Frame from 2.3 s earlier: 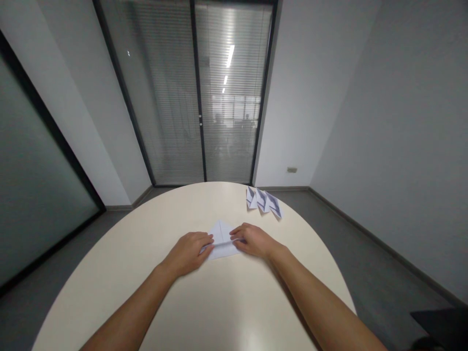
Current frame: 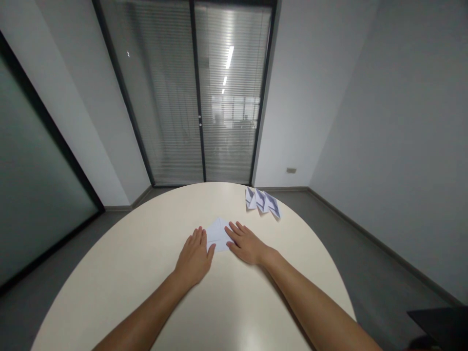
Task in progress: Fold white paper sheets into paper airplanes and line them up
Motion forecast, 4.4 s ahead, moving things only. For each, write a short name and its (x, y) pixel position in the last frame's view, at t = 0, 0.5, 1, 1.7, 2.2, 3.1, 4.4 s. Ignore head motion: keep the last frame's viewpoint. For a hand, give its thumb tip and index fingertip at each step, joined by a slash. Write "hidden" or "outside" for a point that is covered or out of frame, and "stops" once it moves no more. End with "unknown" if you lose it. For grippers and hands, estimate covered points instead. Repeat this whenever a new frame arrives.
left hand: (213, 245)/(207, 231) (222, 250)/(224, 238) (219, 249)/(217, 238) (217, 258)/(218, 241) (219, 257)/(217, 246) (211, 246)/(212, 248) (200, 239)/(200, 232)

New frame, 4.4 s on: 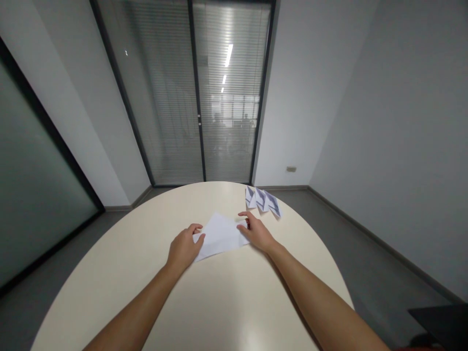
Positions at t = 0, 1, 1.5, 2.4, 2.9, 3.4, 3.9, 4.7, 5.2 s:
white paper sheet: (221, 237) (227, 246) (225, 254) (227, 253) (223, 245) (218, 230) (217, 232) (218, 231) (219, 229)
left hand: (202, 235)/(202, 228) (223, 249)/(227, 235) (222, 248)/(226, 232) (218, 255)/(226, 241) (215, 243)/(219, 237) (215, 238)/(214, 233) (214, 242)/(213, 233) (216, 243)/(214, 234) (219, 249)/(228, 247)
right hand: (239, 225)/(239, 216) (232, 237)/(231, 222) (228, 246)/(224, 227) (243, 228)/(246, 227) (229, 238)/(224, 231) (223, 257)/(219, 242) (229, 253)/(224, 244) (231, 239)/(230, 240) (234, 238)/(231, 238)

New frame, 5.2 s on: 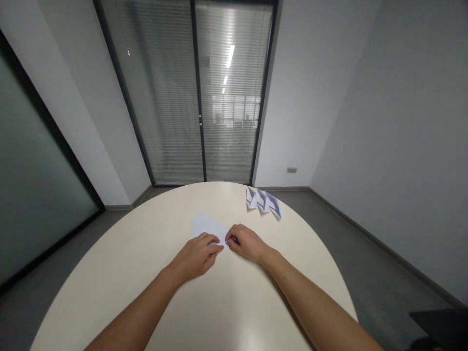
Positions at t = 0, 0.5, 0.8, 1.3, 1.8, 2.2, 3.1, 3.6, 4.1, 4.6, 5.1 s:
white paper sheet: (215, 232) (213, 232) (215, 232) (219, 232) (221, 248) (224, 251) (224, 253) (223, 252) (223, 251) (220, 243) (219, 235)
left hand: (215, 252)/(224, 251) (218, 257)/(224, 251) (218, 258)/(225, 249) (212, 245)/(215, 246) (210, 259)/(214, 261) (211, 264)/(219, 252) (210, 266)/(217, 251) (209, 265)/(217, 249) (208, 261)/(218, 248) (206, 251)/(207, 255) (211, 254)/(211, 242)
right hand: (230, 242)/(228, 242) (229, 244)/(221, 240) (230, 250)/(221, 236) (228, 253)/(219, 248) (233, 232)/(231, 229) (240, 231)/(244, 233) (242, 229)/(239, 225) (242, 229)/(235, 221) (235, 237)/(237, 235) (231, 243)/(233, 229) (232, 239)/(236, 228)

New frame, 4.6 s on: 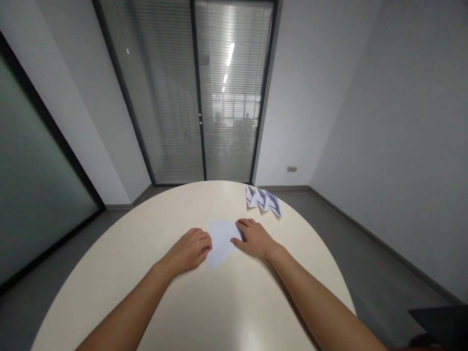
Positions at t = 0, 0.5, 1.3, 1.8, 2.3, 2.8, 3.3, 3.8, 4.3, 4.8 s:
white paper sheet: (222, 241) (221, 232) (219, 231) (218, 232) (219, 227) (220, 230) (222, 229) (222, 227) (222, 226) (218, 232)
left hand: (208, 249)/(210, 253) (213, 252)/(213, 240) (206, 247)/(207, 241) (207, 248)/(205, 242) (201, 237)/(202, 240) (200, 238)/(203, 233) (201, 239)/(207, 230) (209, 240)/(217, 239) (215, 241)/(221, 234) (215, 237)/(211, 234)
right hand: (233, 240)/(235, 227) (234, 237)/(238, 226) (237, 239)/(234, 230) (237, 233)/(233, 227) (236, 233)/(235, 227) (240, 228)/(237, 221) (241, 228)/(240, 218) (235, 231)/(231, 222) (227, 239)/(232, 223) (226, 244)/(222, 242)

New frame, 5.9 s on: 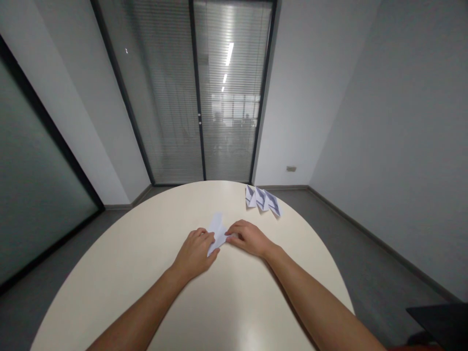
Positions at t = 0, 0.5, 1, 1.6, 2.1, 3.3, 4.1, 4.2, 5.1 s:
white paper sheet: (218, 235) (223, 232) (222, 233) (220, 230) (220, 226) (218, 228) (220, 225) stops
left hand: (217, 248)/(217, 244) (213, 243)/(220, 243) (210, 241)/(213, 244) (206, 238)/(208, 239) (202, 233)/(204, 229) (197, 235)/(202, 235) (209, 237)/(209, 239) (211, 237)/(209, 239) (214, 239)/(214, 232)
right hand: (227, 238)/(226, 236) (227, 252)/(222, 231) (233, 235)/(230, 231) (235, 227)/(234, 229) (240, 223)/(234, 219) (241, 225)/(239, 227) (229, 235)/(234, 225) (226, 237)/(234, 222) (221, 244)/(227, 223)

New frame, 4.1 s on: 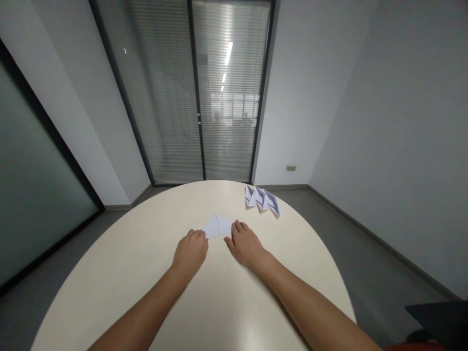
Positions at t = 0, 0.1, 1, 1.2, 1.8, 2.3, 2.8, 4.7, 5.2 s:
left hand: (206, 239)/(206, 241) (207, 239)/(206, 241) (210, 242)/(211, 234) (210, 241)/(211, 233) (206, 240)/(209, 237) (202, 239)/(207, 239) (203, 237)/(207, 234) (211, 234)/(217, 232) (220, 247)/(225, 247)
right hand: (226, 237)/(230, 227) (223, 239)/(230, 224) (217, 246)/(224, 225) (218, 244)/(224, 225) (227, 236)/(224, 231) (225, 237)/(225, 231) (226, 233)/(226, 233) (227, 233)/(225, 216) (227, 230)/(226, 219)

